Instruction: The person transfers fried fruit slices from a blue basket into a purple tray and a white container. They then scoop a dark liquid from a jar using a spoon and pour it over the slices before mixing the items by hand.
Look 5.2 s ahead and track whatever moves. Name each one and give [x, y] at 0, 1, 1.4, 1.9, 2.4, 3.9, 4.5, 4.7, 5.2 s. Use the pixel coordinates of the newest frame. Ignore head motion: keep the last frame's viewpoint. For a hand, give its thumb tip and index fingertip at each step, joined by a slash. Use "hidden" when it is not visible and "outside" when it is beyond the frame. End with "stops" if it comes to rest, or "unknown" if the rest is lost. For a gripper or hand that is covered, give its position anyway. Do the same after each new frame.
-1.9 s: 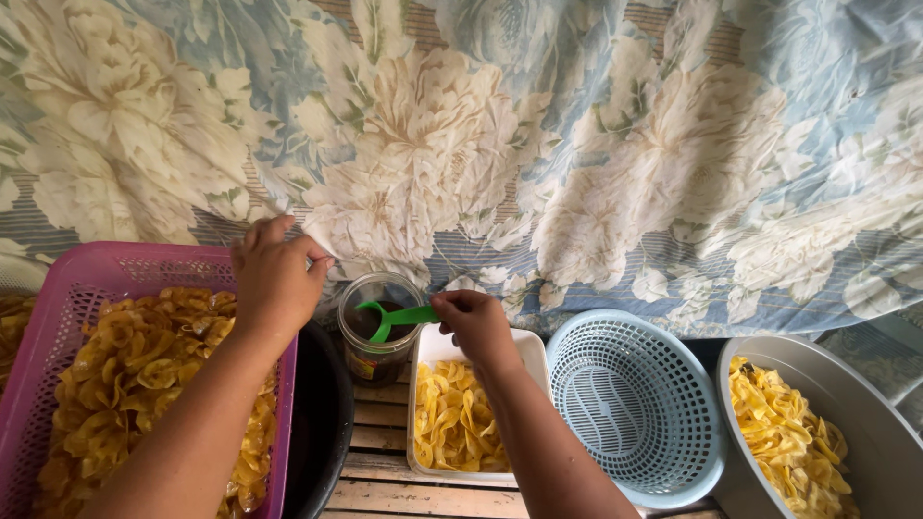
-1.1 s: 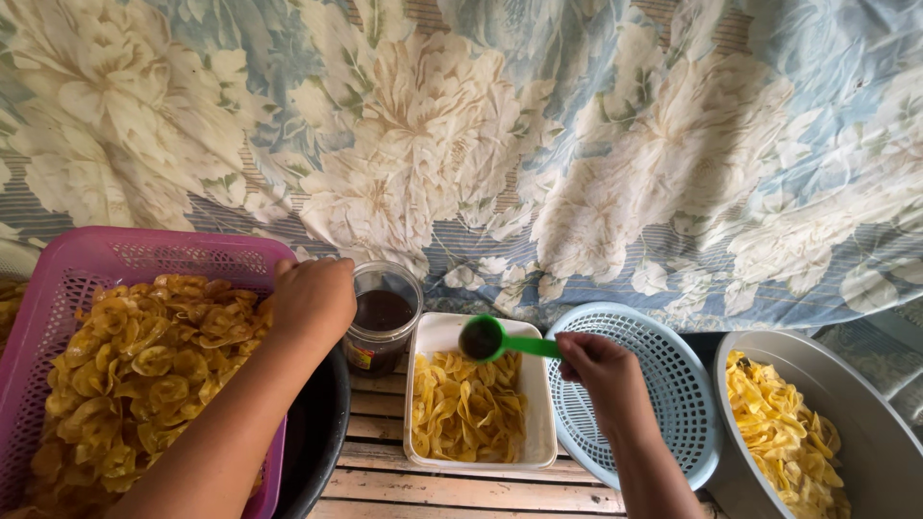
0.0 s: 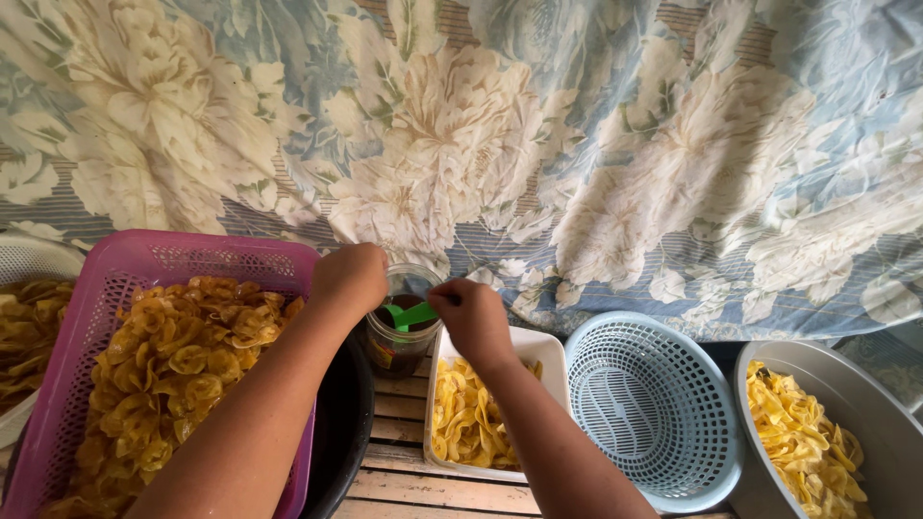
green plastic measuring scoop: [410, 314] [546, 376] [486, 283] [413, 312] [469, 292] [415, 298] stops
white square container of fried slices: [487, 404] [487, 404] [487, 404] [487, 404] [487, 404] [497, 394] [510, 381] stops
left hand: [374, 280]/[381, 275] [371, 274]/[386, 261] [372, 274]/[386, 260] [372, 280]/[386, 261] [374, 277]/[388, 260] [434, 397]/[423, 391] [441, 386]/[434, 357] [435, 384]/[429, 358] [433, 389]/[426, 366]
right hand: [433, 298]/[435, 294] [587, 405]/[586, 394] [537, 304]/[537, 292] [437, 296]/[438, 290] [538, 296]/[529, 295] [549, 432]/[571, 388] [575, 420]/[589, 377] [574, 420]/[588, 372] [576, 417]/[583, 370]

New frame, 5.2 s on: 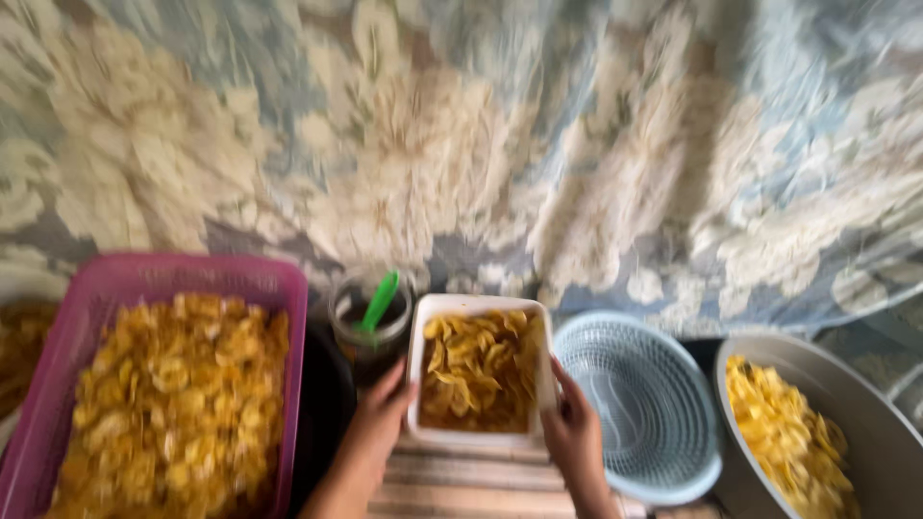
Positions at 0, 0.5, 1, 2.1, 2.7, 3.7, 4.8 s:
white square container of fried slices: [480, 369] [475, 378] [474, 376] [488, 358] [484, 357] [494, 341] [483, 362]
left hand: [414, 388]/[407, 367] [413, 388]/[412, 368] [409, 385]/[410, 362] [411, 374]/[415, 356] [392, 360]/[414, 353] [407, 358]/[419, 333] [416, 373]/[414, 348]

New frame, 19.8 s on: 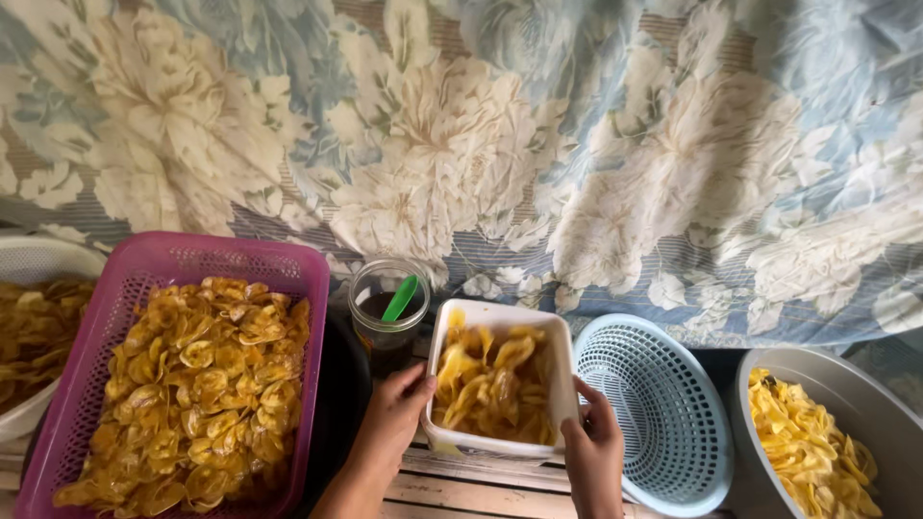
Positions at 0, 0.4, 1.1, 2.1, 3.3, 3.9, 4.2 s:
white square container of fried slices: [499, 379] [504, 376] [507, 362] [503, 359] [512, 364] [507, 381] [511, 377]

